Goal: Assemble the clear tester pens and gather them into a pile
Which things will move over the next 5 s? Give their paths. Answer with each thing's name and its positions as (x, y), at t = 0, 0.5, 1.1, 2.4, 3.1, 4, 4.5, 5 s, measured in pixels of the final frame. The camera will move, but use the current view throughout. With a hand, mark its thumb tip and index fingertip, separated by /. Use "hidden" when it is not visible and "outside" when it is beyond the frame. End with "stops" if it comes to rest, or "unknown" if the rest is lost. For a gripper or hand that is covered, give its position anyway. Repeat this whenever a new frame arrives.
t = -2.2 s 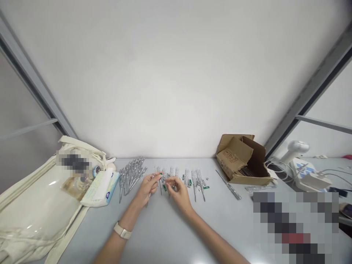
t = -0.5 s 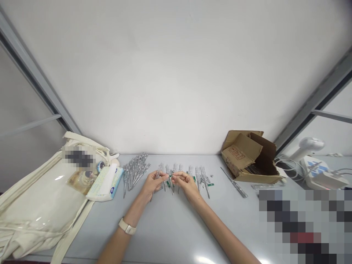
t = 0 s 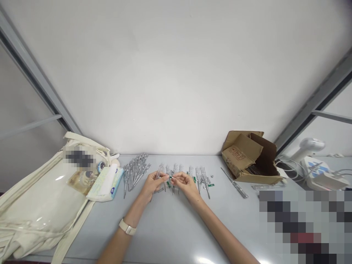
clear tester pen body: (154, 185) (154, 185) (154, 187) (157, 181) (159, 183) (162, 183) (161, 180) (146, 171)
left hand: (170, 176)/(165, 178) (169, 175)/(165, 177) (168, 176)/(166, 178) (162, 178)/(160, 182) (162, 182)/(161, 184) (166, 183)/(164, 186) (165, 178)/(163, 183) (149, 169)/(151, 170)
right hand: (174, 179)/(174, 178) (173, 179)/(173, 178) (172, 180)/(171, 177) (176, 177)/(175, 175) (173, 181)/(172, 179) (173, 179)/(171, 177) (171, 184)/(167, 172) (166, 188)/(161, 184)

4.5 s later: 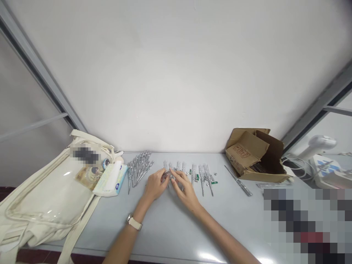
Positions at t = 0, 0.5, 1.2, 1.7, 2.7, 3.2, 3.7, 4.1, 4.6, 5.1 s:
clear tester pen body: (164, 177) (150, 168) (161, 181) (163, 183) (155, 171) (162, 181) (165, 181) stops
small tester end cap: hidden hidden hidden hidden (163, 168) (171, 176) (173, 177) (172, 177) (172, 179) (172, 181)
left hand: (168, 175)/(166, 180) (152, 166)/(154, 167) (162, 180)/(164, 182) (166, 184)/(166, 186) (156, 169)/(157, 171) (164, 178)/(166, 180) (165, 182)/(167, 183) (165, 181)/(167, 183) (166, 183)/(167, 186) (167, 184)/(170, 185)
right hand: (174, 181)/(170, 169) (169, 185)/(165, 181) (175, 177)/(173, 174) (171, 183)/(173, 172) (163, 170)/(162, 171) (174, 179)/(173, 177) (174, 179)/(173, 177) (174, 179)/(173, 176) (175, 178)/(174, 180) (175, 179)/(169, 179)

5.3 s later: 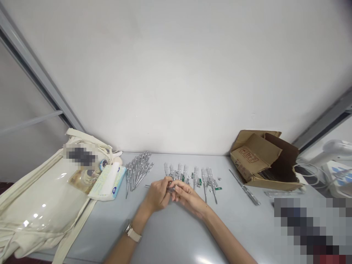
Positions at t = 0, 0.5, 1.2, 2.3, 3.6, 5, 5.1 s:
clear tester pen body: (167, 189) (167, 183) (172, 183) stops
left hand: (167, 191)/(173, 185) (171, 183)/(172, 183) (175, 184)/(174, 184) (177, 184)/(176, 190) (178, 186)/(175, 187) stops
right hand: (176, 187)/(171, 188) (180, 182)/(177, 184) (185, 179)/(179, 180) (184, 180)/(179, 183) (184, 181)/(180, 184) (183, 181)/(177, 181) (183, 181)/(177, 181)

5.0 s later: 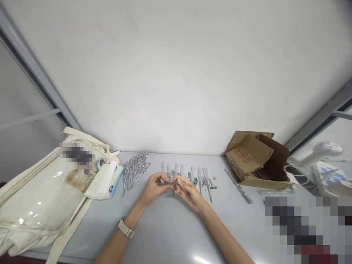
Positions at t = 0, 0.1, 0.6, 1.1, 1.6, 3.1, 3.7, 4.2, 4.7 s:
clear tester pen body: (167, 183) (167, 183) (157, 180) (155, 181) (156, 183) (157, 188) (152, 178) (148, 170) (146, 175)
clear tester screwdriver: (239, 188) (239, 188) (239, 188) (238, 187) (197, 201) (193, 201) (212, 190) (233, 184) (231, 184)
left hand: (173, 186)/(165, 184) (173, 185)/(164, 185) (163, 173)/(164, 182) (160, 172)/(157, 186) (165, 175)/(160, 191) (168, 181)/(158, 194) (157, 171)/(156, 181) (150, 173)/(153, 168) (159, 178)/(167, 172)
right hand: (179, 180)/(173, 180) (179, 179)/(173, 180) (212, 169)/(210, 166) (236, 186)/(237, 185) (196, 198)/(191, 196) (193, 198)/(191, 204) (206, 187)/(203, 188) (233, 188)/(231, 179) (231, 188)/(230, 180)

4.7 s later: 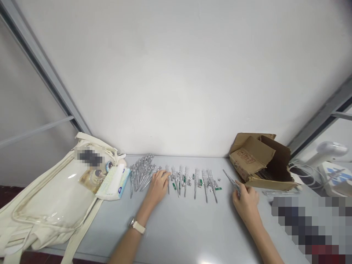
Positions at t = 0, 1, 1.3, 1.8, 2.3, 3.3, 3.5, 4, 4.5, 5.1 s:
clear tester pen body: (168, 179) (161, 183) (162, 179) (160, 176) (159, 176) (152, 184) (151, 184) (152, 184) (159, 184) (160, 185)
small green circuit insert: (174, 186) hidden hidden hidden hidden (160, 169) (159, 168) (164, 171) (170, 174) (170, 175)
small metal spring: hidden hidden hidden (165, 177) (165, 177) (165, 177) (161, 177) (169, 175) (173, 172) hidden
left hand: (165, 179)/(172, 174) (167, 178)/(166, 179) (168, 178)/(166, 178) (165, 177)/(164, 176) (167, 175)/(164, 179) (159, 167)/(157, 170) (158, 167)/(156, 171) (164, 169)/(162, 170) (168, 172)/(167, 174) (168, 172)/(166, 174)
right hand: (236, 189)/(234, 182) (174, 180)/(171, 180) (177, 179)/(174, 180) (175, 186)/(174, 185) (175, 186)/(174, 188) (171, 179)/(168, 177) (164, 179)/(162, 176) (171, 177)/(173, 174) (175, 177)/(176, 175) (176, 176)/(175, 174)

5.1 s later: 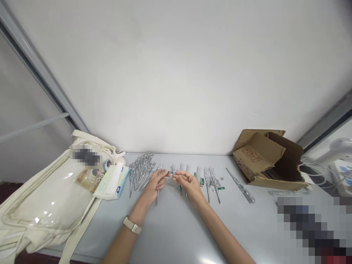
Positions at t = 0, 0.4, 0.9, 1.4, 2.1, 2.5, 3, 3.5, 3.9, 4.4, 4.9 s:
clear tester pen body: (158, 188) (158, 188) (158, 187) (158, 188) (158, 188) (158, 188) (164, 187) (162, 194) stops
small green circuit insert: (170, 174) (171, 173) (171, 173) (171, 174) (172, 175) (172, 175) (182, 177) (184, 182) (181, 185) (178, 188) (176, 189)
left hand: (168, 172)/(166, 173) (168, 172)/(166, 174) (168, 172)/(166, 174) (169, 172)/(166, 174) (170, 173)/(167, 177) (170, 174)/(168, 178) (172, 177)/(178, 186) (174, 185)/(179, 196) (176, 188)/(180, 200) stops
right hand: (176, 176)/(176, 173) (178, 175)/(179, 174) (176, 178)/(177, 166) (176, 177)/(177, 171) (176, 177)/(176, 176) (176, 177)/(176, 175) (184, 174)/(183, 169) (188, 180)/(186, 176) (186, 183)/(184, 180) (180, 188)/(179, 184) (179, 189)/(180, 187)

